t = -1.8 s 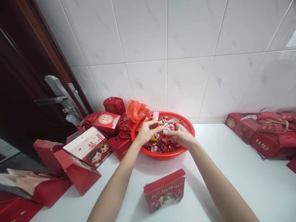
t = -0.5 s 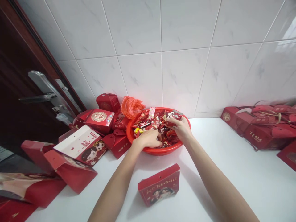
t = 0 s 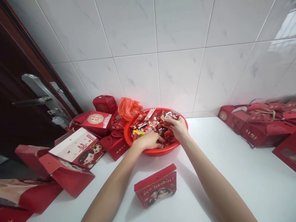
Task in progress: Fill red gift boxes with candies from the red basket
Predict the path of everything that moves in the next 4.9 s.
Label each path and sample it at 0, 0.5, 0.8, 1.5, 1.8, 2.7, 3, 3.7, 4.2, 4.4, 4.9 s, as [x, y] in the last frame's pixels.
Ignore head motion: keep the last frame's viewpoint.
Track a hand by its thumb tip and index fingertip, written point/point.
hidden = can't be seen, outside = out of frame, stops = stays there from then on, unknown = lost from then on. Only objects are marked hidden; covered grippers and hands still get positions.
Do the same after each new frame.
red gift box with cartoon couple: [156, 187] [156, 187] [156, 187] [156, 187] [156, 187] [172, 185] [175, 184] [175, 189] stops
handful of red-wrapped candies: [170, 117] [171, 117] [173, 115] [168, 118] [173, 119] [203, 151] [201, 150] [180, 156] [174, 155] [175, 157] [171, 167]
left hand: [160, 145]/[166, 144] [165, 143]/[165, 147] [158, 132]/[159, 131] [155, 133]/[147, 119] [154, 141]/[146, 129] [167, 169]/[167, 176] [182, 179]/[171, 163] [181, 194]/[167, 166] [179, 194]/[167, 165] [180, 195]/[167, 164] [177, 192]/[166, 164]
right hand: [164, 118]/[167, 115] [164, 117]/[168, 116] [166, 116]/[169, 114] [160, 125]/[157, 116] [162, 128]/[162, 115] [199, 172]/[191, 147] [200, 170]/[188, 149] [179, 171]/[171, 162] [167, 178]/[164, 159] [169, 171]/[165, 158] [172, 172]/[158, 166]

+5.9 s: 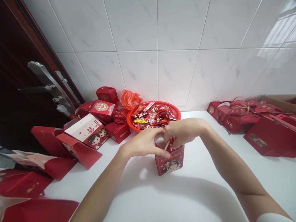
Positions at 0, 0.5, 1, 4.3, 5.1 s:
red gift box with cartoon couple: [170, 158] [169, 157] [168, 151] [244, 139] [244, 139]
red gift box with oval window: hidden hidden hidden [70, 187] [155, 146]
left hand: [172, 157]/[168, 142] [166, 149]/[168, 138] [159, 144]/[162, 138] [81, 181]/[94, 179] [144, 119]/[145, 120]
right hand: [173, 149]/[175, 153] [179, 144]/[171, 126] [173, 139]/[170, 133] [93, 145]/[93, 143] [167, 100]/[166, 104]

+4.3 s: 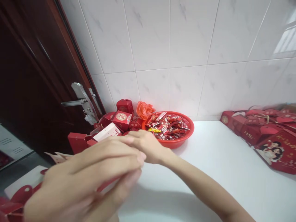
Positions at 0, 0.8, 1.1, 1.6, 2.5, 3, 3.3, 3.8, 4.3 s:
red gift box with oval window: [106, 184] [171, 154] stops
left hand: [132, 170]/[147, 166] [160, 128]/[160, 128] [168, 126]/[169, 124] [169, 124]/[167, 124] [168, 112]/[168, 114] [166, 112]/[167, 113] [167, 114]/[166, 117] [165, 113]/[164, 116] [164, 115]/[162, 119]
right hand: [122, 148]/[121, 147] [181, 110]/[180, 113] [176, 116]/[174, 117] [175, 122]/[173, 118] [179, 111]/[177, 114] [175, 118]/[173, 118] [177, 116]/[177, 116] [180, 119]/[177, 116] [182, 116]/[181, 114]

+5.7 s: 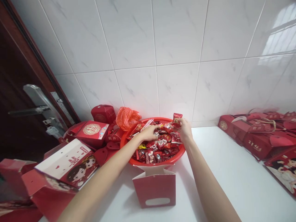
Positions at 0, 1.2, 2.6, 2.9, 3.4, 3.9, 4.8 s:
handful of red and yellow candies: [176, 121] [172, 125] [170, 126] [166, 129] [170, 127] stops
long pink and white candy: hidden hidden hidden hidden [147, 126] [150, 127] [158, 129]
left hand: [156, 139]/[160, 128] [151, 132]/[154, 133] [158, 128]/[158, 124] [160, 128]/[160, 127] [147, 123]/[148, 120] [153, 130]/[152, 128] [156, 139]/[161, 130]
right hand: [177, 120]/[179, 120] [165, 124]/[166, 124] [166, 128]/[165, 124] [161, 133]/[161, 128] [166, 126]/[167, 125] stops

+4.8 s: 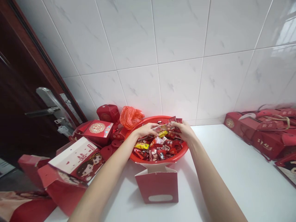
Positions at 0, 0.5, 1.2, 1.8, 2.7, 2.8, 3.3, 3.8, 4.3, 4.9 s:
long pink and white candy: [160, 127] [158, 122] [150, 124] hidden hidden hidden hidden hidden [149, 119] hidden
left hand: [159, 137]/[163, 129] [160, 133]/[162, 120] [156, 118]/[157, 119] [154, 134]/[155, 129] [152, 128]/[151, 130] [151, 130]/[152, 132] [157, 135]/[159, 127] [160, 131]/[160, 128] [158, 122]/[158, 118] [157, 125]/[160, 120]

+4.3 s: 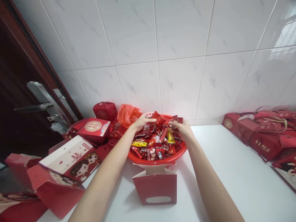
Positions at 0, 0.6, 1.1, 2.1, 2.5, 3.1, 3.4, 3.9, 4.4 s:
long pink and white candy: [148, 118] hidden hidden [146, 126] [143, 128] [144, 130] [146, 128] [149, 124] [149, 129]
left hand: [158, 121]/[157, 117] [156, 125]/[159, 120] [152, 133]/[157, 127] [156, 124]/[154, 123] [149, 116]/[152, 120] [146, 119]/[150, 119] [146, 134]/[152, 132] [151, 122]/[152, 120] [153, 122]/[153, 119]
right hand: [168, 122]/[172, 123] [169, 123]/[172, 123] [173, 120]/[176, 120] [170, 119]/[175, 122] stops

